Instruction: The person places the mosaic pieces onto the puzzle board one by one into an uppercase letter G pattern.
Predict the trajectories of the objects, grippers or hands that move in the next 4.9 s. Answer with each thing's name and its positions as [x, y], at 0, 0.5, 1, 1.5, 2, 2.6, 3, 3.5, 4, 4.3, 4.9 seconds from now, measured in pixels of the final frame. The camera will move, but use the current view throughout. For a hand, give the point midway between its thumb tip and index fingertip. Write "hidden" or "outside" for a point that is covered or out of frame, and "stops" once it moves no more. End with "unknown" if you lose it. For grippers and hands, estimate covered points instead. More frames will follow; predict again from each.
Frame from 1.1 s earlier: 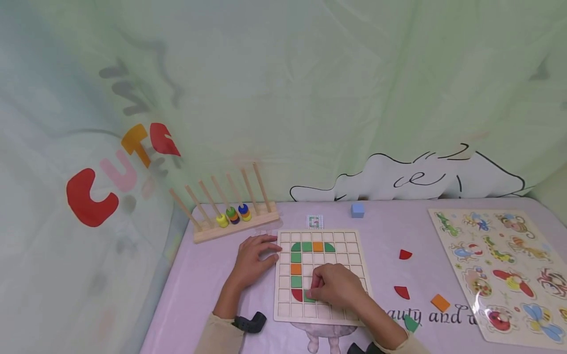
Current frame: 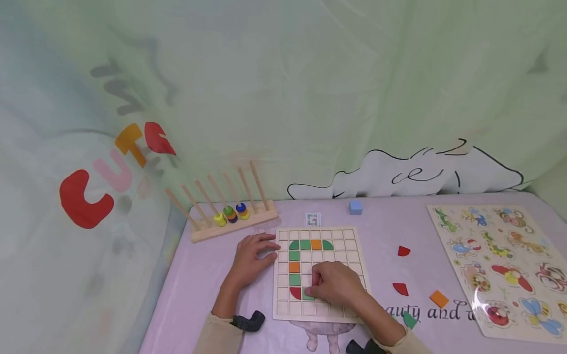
orange square tile: [439, 299] [439, 299] [439, 299] [439, 299] [439, 299] [437, 297] [436, 296] [435, 295] [414, 290] [413, 290] [394, 281]
right hand: [323, 290] [324, 290] [324, 290] [324, 291] [331, 292] [409, 287] [439, 294] [442, 297] [426, 292] [422, 290] [401, 274]

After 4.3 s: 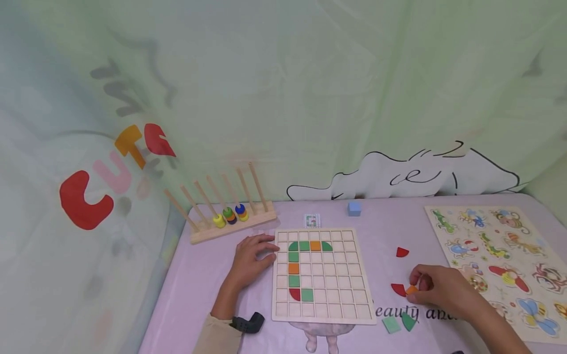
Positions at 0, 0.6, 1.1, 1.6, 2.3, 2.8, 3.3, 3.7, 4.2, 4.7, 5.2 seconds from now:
orange square tile: [411, 290] [392, 281] [341, 280] [321, 289] [320, 295] stops
dark green quarter-circle tile: [408, 322] [408, 322] [408, 322] [408, 322] [408, 322] [408, 322] [408, 322] [408, 322] [407, 321] [400, 306] [400, 306]
right hand: [420, 290] [400, 275] [352, 277] [334, 284] [334, 293] [335, 292] [362, 288] [399, 302] [415, 313] [411, 303] [411, 304]

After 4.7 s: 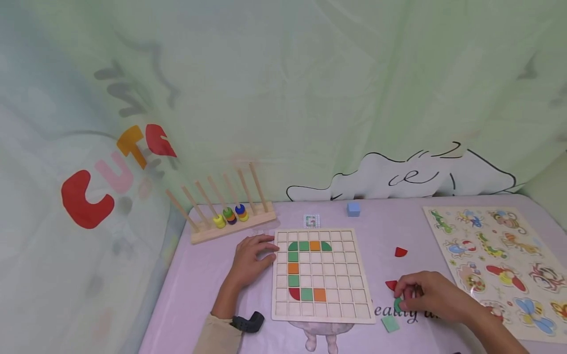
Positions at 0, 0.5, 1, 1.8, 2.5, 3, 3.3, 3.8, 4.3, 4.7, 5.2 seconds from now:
dark green quarter-circle tile: [399, 305] [399, 305] [398, 305] [348, 286] [333, 292] stops
right hand: [409, 302] [409, 303] [409, 301] [358, 284] [347, 289] [345, 291] [345, 292] [345, 290] [346, 287] [368, 283] [394, 309]

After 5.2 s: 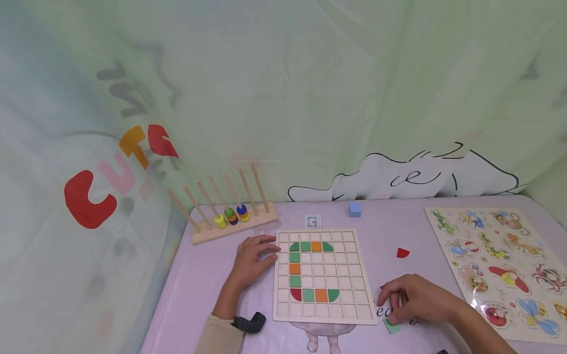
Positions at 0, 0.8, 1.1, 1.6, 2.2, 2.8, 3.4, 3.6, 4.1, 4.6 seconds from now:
light green square tile: [392, 325] [385, 295] [385, 295] [383, 300] [363, 285] [332, 280] stops
right hand: [396, 310] [397, 293] [397, 296] [397, 301] [375, 283] [344, 276] [344, 279] [346, 279] [353, 277] [396, 270]

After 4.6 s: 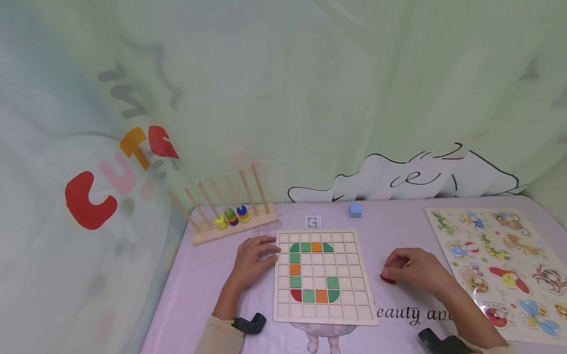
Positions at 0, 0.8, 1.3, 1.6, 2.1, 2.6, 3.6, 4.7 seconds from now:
red quarter-circle tile: [387, 278] [387, 279] [387, 274] [387, 272] [387, 272] [378, 269] [350, 272] [337, 275]
right hand: [396, 270] [401, 279] [401, 277] [401, 276] [400, 275] [390, 275] [356, 267] [346, 273]

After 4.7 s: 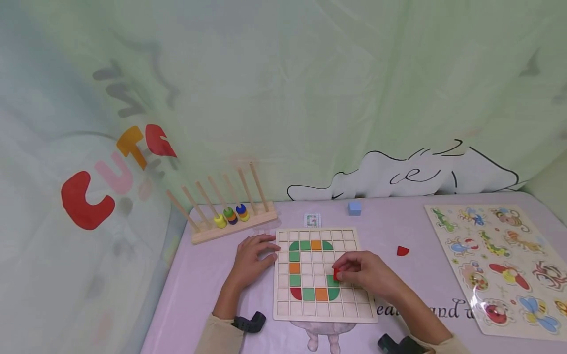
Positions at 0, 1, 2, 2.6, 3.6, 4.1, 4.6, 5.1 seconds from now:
red quarter-circle tile: [402, 251] [402, 251] [402, 251] [402, 251] [403, 252] [370, 259] [338, 261] [321, 263]
right hand: [346, 271] [347, 274] [342, 265] [363, 257] [411, 256] [382, 258] [347, 260] [334, 261]

